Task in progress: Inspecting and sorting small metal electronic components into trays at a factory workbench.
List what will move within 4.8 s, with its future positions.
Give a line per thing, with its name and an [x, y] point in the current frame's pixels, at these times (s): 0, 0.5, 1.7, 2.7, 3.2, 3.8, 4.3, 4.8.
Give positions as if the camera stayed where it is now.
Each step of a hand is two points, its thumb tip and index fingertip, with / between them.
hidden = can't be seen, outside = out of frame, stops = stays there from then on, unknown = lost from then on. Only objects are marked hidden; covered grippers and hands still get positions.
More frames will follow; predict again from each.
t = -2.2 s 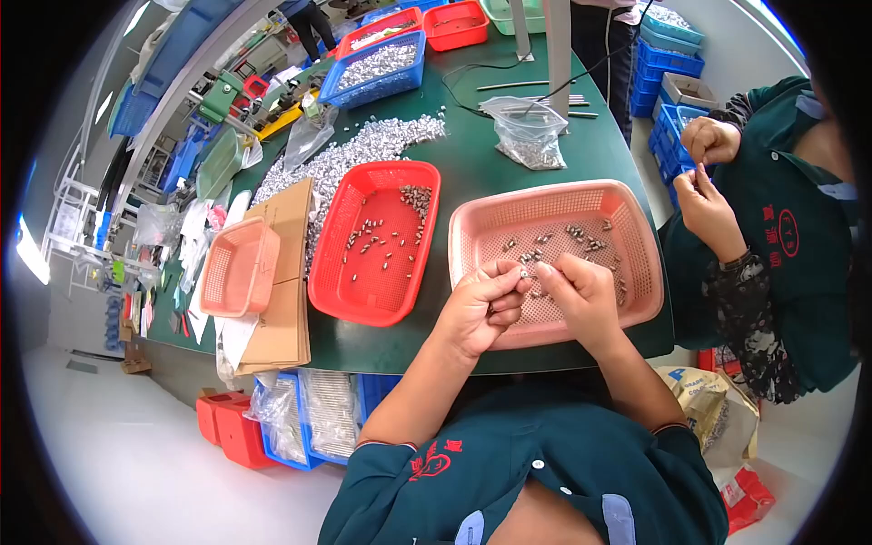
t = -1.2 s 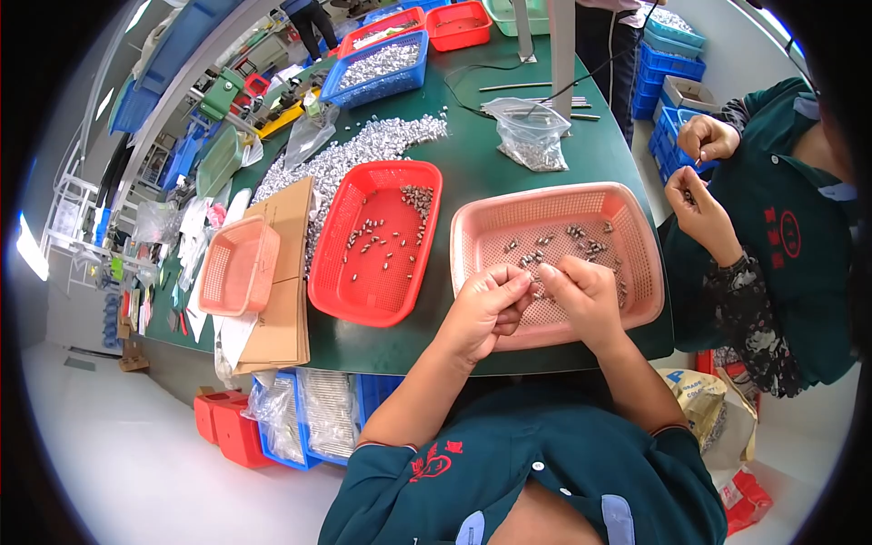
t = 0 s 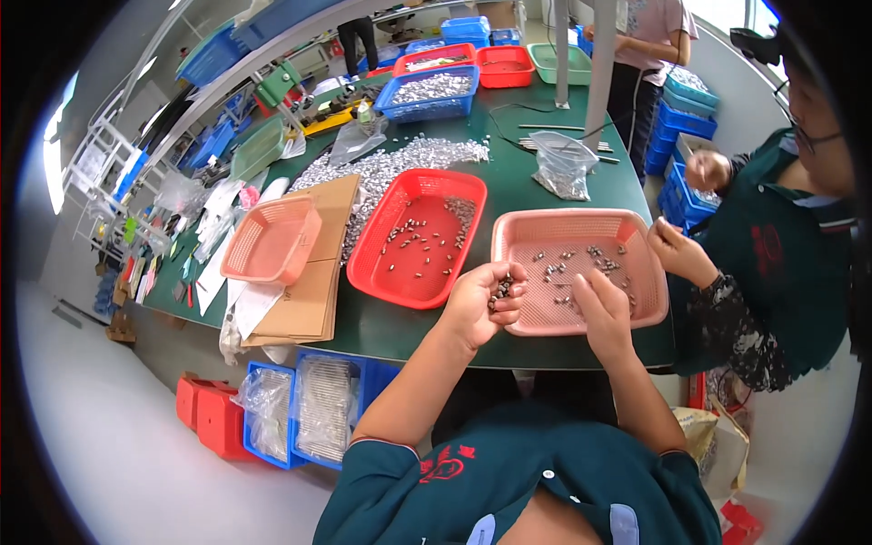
thin metal gauge pin: [564, 285] [551, 292] [580, 278] [568, 272] [571, 274] [583, 274] [575, 279] [579, 281]
handful of small metal components: [501, 290] [512, 317] [536, 286] [539, 298] [547, 298] [538, 300] [481, 267] [542, 291]
left hand: [505, 264]/[517, 277] [530, 285]/[536, 287] [541, 263]/[555, 267] [554, 270]/[561, 272] [562, 271]/[566, 272] [560, 274]/[560, 273] [476, 238]/[497, 241] [551, 258]/[561, 274]
right hand: [577, 280]/[578, 299] [565, 285]/[571, 307] [593, 271]/[593, 292] [578, 272]/[581, 284] [579, 275]/[587, 290] [592, 267]/[593, 287] [586, 271]/[585, 292] [591, 275]/[592, 294]

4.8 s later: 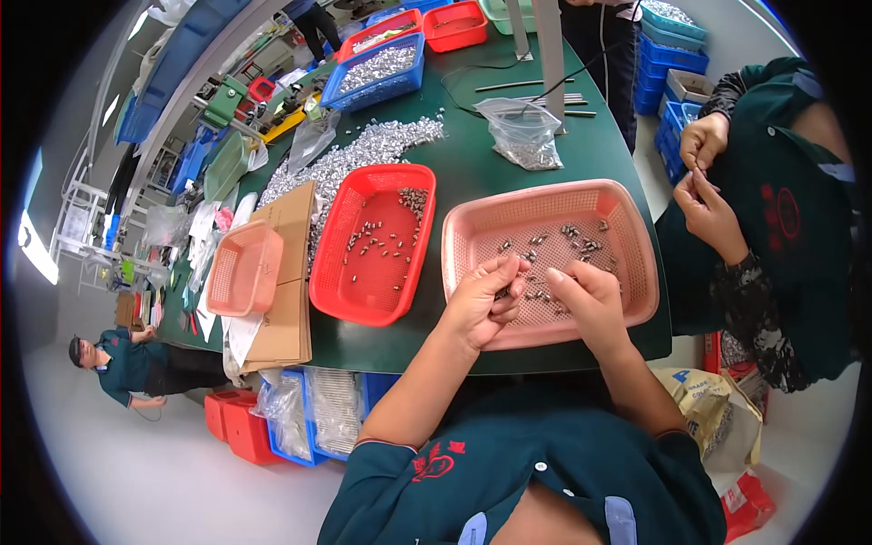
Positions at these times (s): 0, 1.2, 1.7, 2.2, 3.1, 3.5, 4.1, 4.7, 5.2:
thin metal gauge pin: [540, 283] [534, 283] [529, 283] [549, 286] [540, 334] [541, 352] [540, 352] [540, 352] [575, 333]
handful of small metal components: [500, 296] [498, 321] [495, 322] [500, 321] [512, 356] [514, 375] [496, 403] [487, 392] [504, 335]
left hand: [507, 257]/[521, 273] [517, 279]/[522, 281] [519, 281]/[517, 282] [519, 281]/[517, 282] [523, 323]/[533, 328] [523, 346]/[532, 350] [508, 366]/[511, 370] [502, 356]/[507, 364] [531, 299]/[532, 303]
right hand: [554, 276]/[558, 296] [547, 278]/[559, 297] [541, 281]/[555, 297] [561, 277]/[567, 300] [556, 328]/[564, 342] [554, 351]/[561, 363] [520, 367]/[532, 380] [551, 347]/[554, 370] [589, 330]/[587, 351]

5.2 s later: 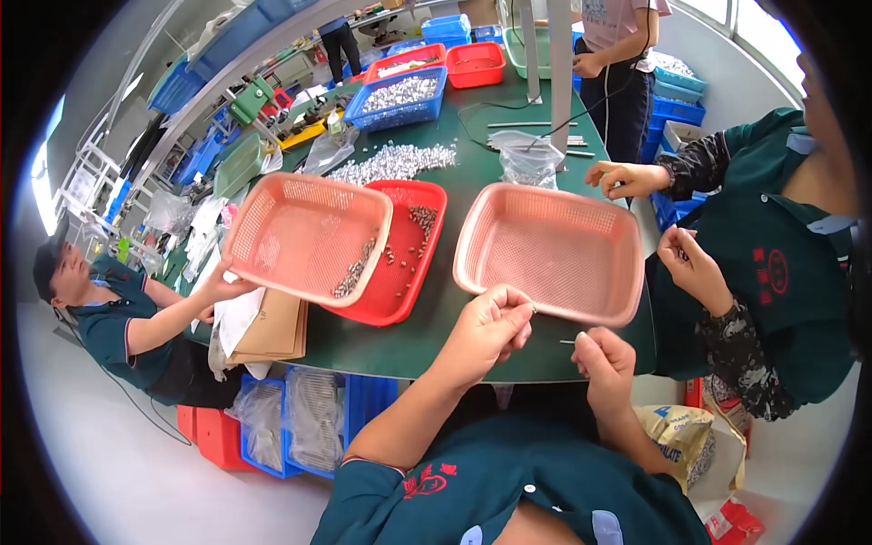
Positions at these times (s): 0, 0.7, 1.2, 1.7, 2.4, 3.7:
thin metal gauge pin: [568, 342] [567, 300] [556, 290] [554, 289] [550, 281] [560, 271]
handful of small metal components: [504, 338] [520, 285] [528, 299] [534, 299] [523, 297] [509, 289]
left hand: [531, 305]/[532, 311] [522, 254]/[531, 270] [534, 271]/[541, 279] [541, 269]/[544, 276] [533, 263]/[535, 270] [525, 253]/[529, 262]
right hand: [582, 339]/[579, 359] [578, 295]/[575, 312] [566, 286]/[572, 304] [564, 286]/[575, 302] [561, 279]/[573, 294] [572, 268]/[571, 286]

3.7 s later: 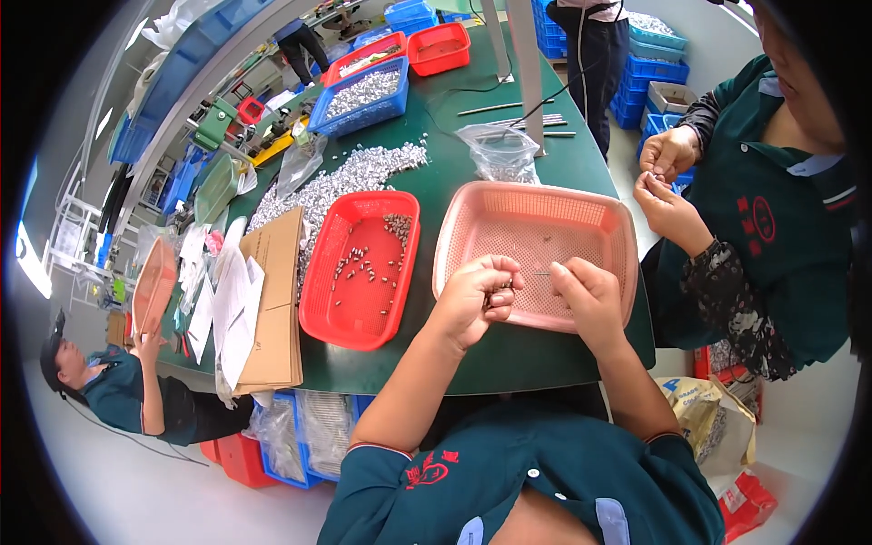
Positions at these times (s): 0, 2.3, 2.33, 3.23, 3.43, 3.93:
thin metal gauge pin: [542, 274] [534, 279] [533, 281] [525, 277] [525, 280] [533, 274]
left hand: [503, 258]/[509, 266] [501, 266]/[509, 265] [501, 271]/[509, 267] [502, 261]/[510, 278] [506, 264]/[515, 280] [517, 265]/[523, 277]
right hand: [555, 270]/[556, 288] [548, 274]/[552, 293] [547, 274]/[551, 293] [537, 276]/[550, 295] [537, 278]/[553, 295] [546, 270]/[553, 291]

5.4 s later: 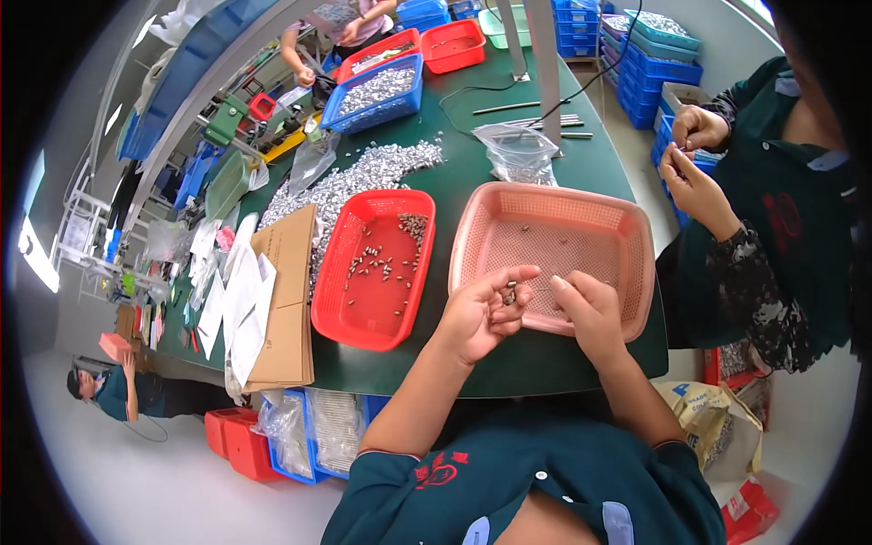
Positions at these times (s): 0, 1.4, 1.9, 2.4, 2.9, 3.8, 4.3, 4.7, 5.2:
thin metal gauge pin: [544, 289] hidden [567, 275] [550, 286] [545, 278] [549, 278] [551, 278] [545, 275] [553, 286]
handful of small metal components: [507, 293] [513, 311] [504, 307] [502, 280] [513, 299] [506, 307] [506, 286] [514, 295] [528, 304]
left hand: [499, 265]/[528, 274] [529, 274]/[533, 284] [526, 282]/[531, 287] [496, 264]/[505, 260] [515, 270]/[529, 276] [530, 277]/[529, 281] [515, 256]/[530, 262] [518, 265]/[527, 272] [541, 269]/[541, 276]
right hand: [557, 281]/[558, 303] [542, 283]/[546, 309] [576, 269]/[576, 294] [565, 275]/[564, 300] [558, 271]/[558, 292] [539, 284]/[551, 302] [563, 269]/[567, 293] [557, 268]/[559, 290] [561, 276]/[564, 296]

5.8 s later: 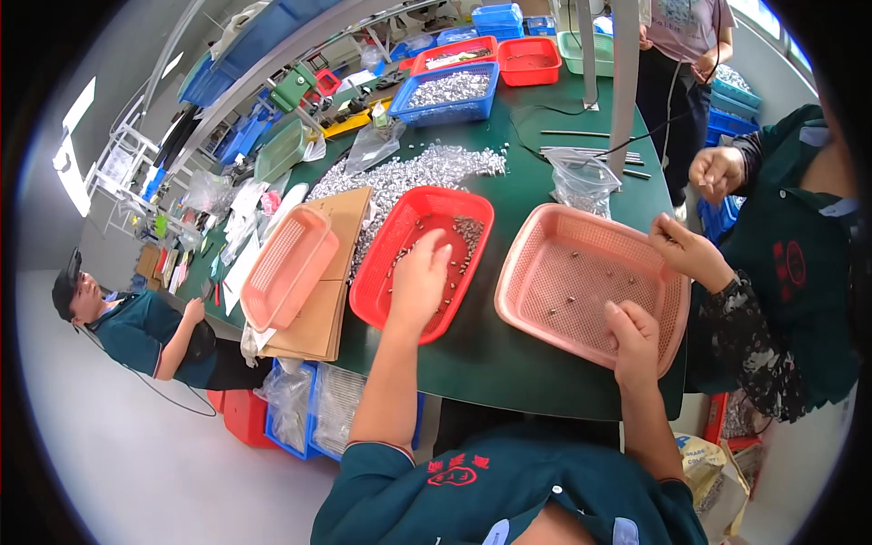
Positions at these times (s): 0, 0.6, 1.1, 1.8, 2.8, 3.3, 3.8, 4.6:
thin metal gauge pin: [599, 319] [589, 316] [581, 312] [603, 308] [585, 313] [578, 314] [596, 309] [581, 307]
left hand: [455, 248]/[453, 244] [563, 305]/[579, 305] [571, 308]/[575, 308] [548, 297]/[550, 294] [554, 289]/[563, 297] [568, 304]/[569, 306] [572, 302]/[570, 299] [563, 293]/[570, 307]
right hand: [613, 305]/[611, 327] [600, 308]/[596, 326] [592, 314]/[596, 329] [612, 302]/[610, 327] [599, 310]/[594, 329] [590, 317]/[589, 329] [610, 305]/[604, 327] [592, 311]/[589, 328]

